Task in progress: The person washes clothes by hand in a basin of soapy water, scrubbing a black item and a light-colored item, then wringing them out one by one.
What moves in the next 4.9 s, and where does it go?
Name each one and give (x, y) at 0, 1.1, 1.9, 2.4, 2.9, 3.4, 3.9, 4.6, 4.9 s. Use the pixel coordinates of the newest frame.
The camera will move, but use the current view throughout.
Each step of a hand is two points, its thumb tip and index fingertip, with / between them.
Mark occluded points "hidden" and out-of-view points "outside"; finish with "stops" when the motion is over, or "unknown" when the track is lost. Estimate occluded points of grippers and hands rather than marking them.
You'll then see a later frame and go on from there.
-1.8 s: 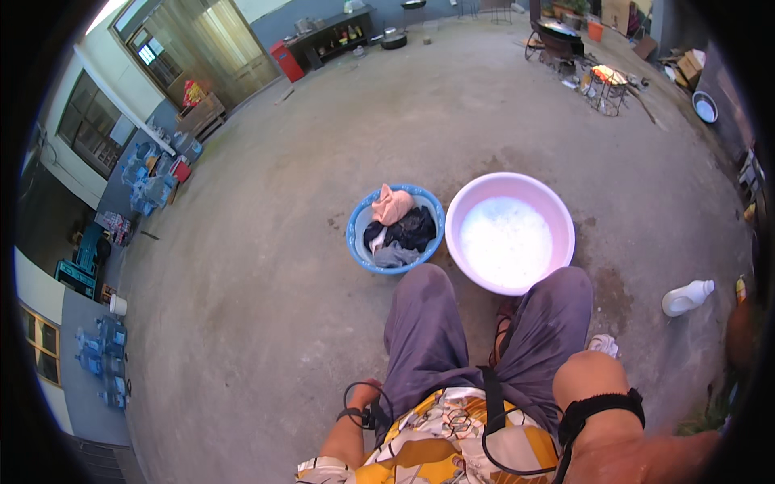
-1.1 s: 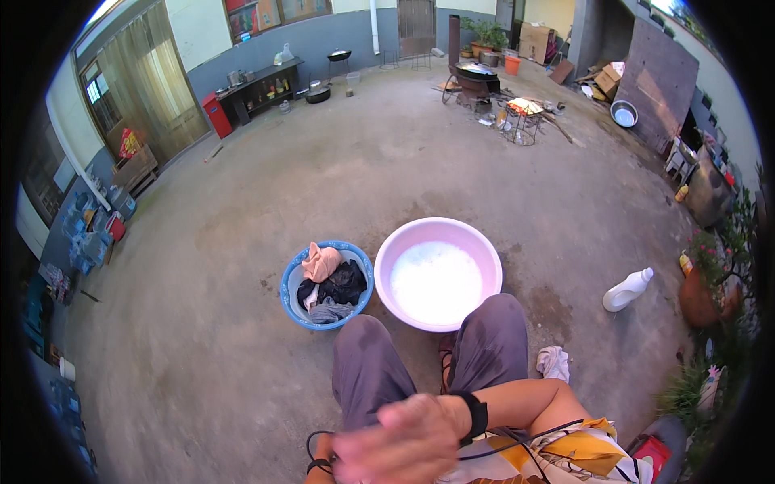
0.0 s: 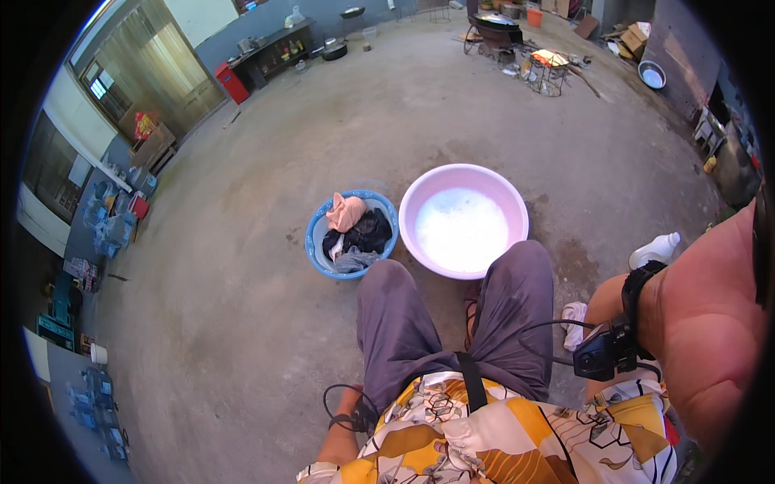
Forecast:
left hand: (367, 388)/(365, 386) (364, 399)/(359, 395) (373, 396)/(370, 395) (374, 399)/(370, 397) (374, 396)/(370, 396) (378, 402)/(375, 400) (375, 398)/(375, 396) (383, 380)/(382, 377) (386, 373)/(383, 375)

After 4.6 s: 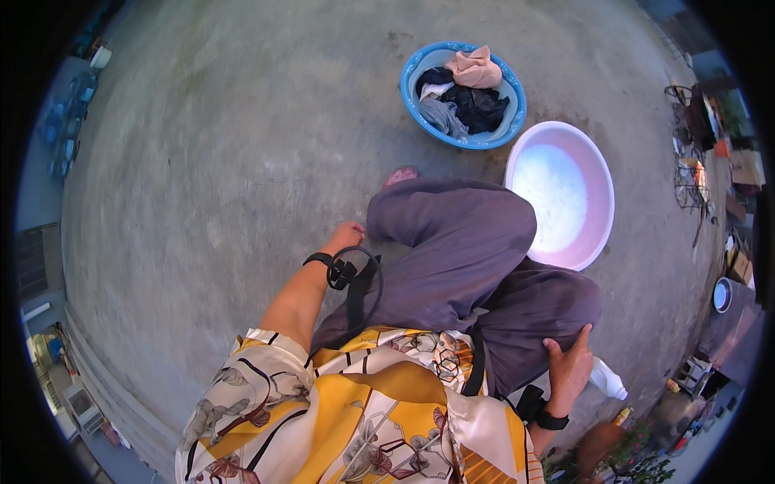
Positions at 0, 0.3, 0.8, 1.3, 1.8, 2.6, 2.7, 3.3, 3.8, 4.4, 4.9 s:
left hand: (359, 237)/(360, 233) (366, 232)/(360, 230) (332, 222)/(329, 220) (347, 192)/(345, 192) (234, 133)/(235, 130) (271, 129)/(266, 127) (276, 134)/(270, 125) (336, 244)/(340, 223) (316, 301)/(319, 286) (301, 326)/(299, 327) (254, 215)/(253, 212)
right hand: (548, 343)/(590, 324) (548, 342)/(591, 322) (551, 341)/(594, 320) (545, 335)/(588, 319) (541, 326)/(580, 309) (546, 324)/(582, 309) (547, 325)/(582, 310) (549, 320)/(582, 307) (503, 318)/(522, 294) (393, 321)/(386, 314) (566, 307)/(570, 290)

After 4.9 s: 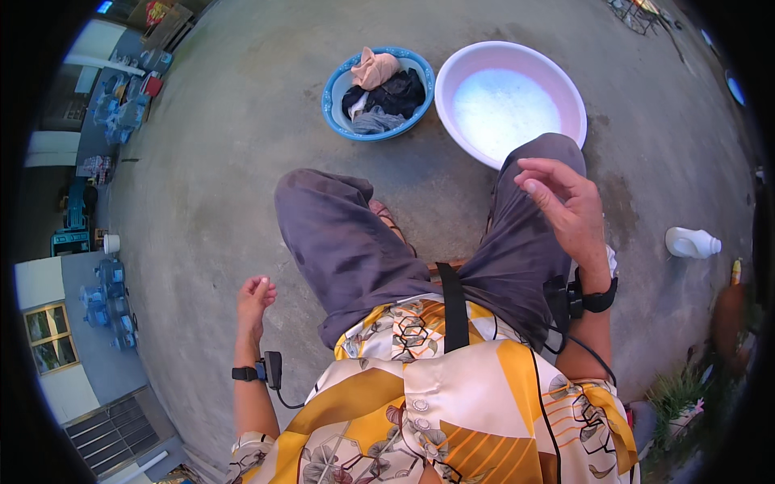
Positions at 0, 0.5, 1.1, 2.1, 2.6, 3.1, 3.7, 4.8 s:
left hand: (269, 279)/(271, 278) (321, 242)/(289, 219) (310, 243)/(281, 229) (321, 238)/(294, 218) (327, 228)/(302, 213) (331, 233)/(292, 211) (331, 236)/(289, 218) (336, 258)/(294, 228)
right hand: (532, 187)/(526, 168) (590, 248)/(632, 219) (578, 234)/(632, 196) (564, 236)/(622, 203) (565, 236)/(622, 202) (573, 236)/(629, 196) (576, 235)/(627, 192) (567, 239)/(622, 185)

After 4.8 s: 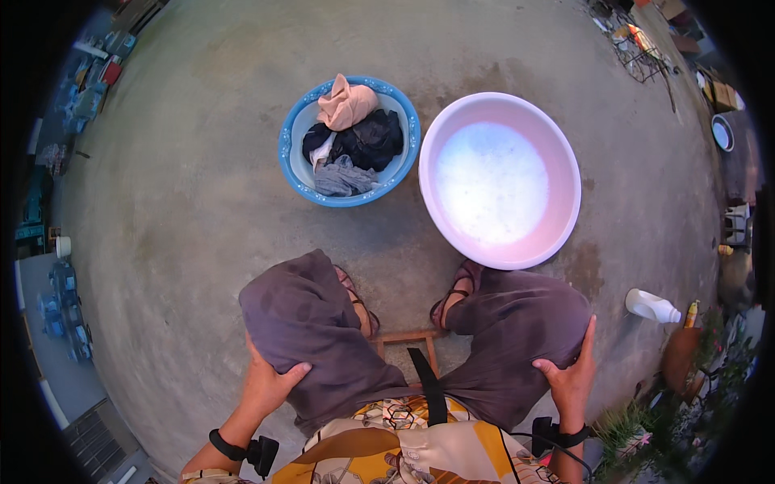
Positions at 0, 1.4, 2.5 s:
left hand: (307, 369)/(257, 326) (456, 105)/(433, 112) (743, 189)/(739, 185)
right hand: (534, 365)/(599, 317) (602, 435)/(599, 430) (702, 342)/(697, 341)

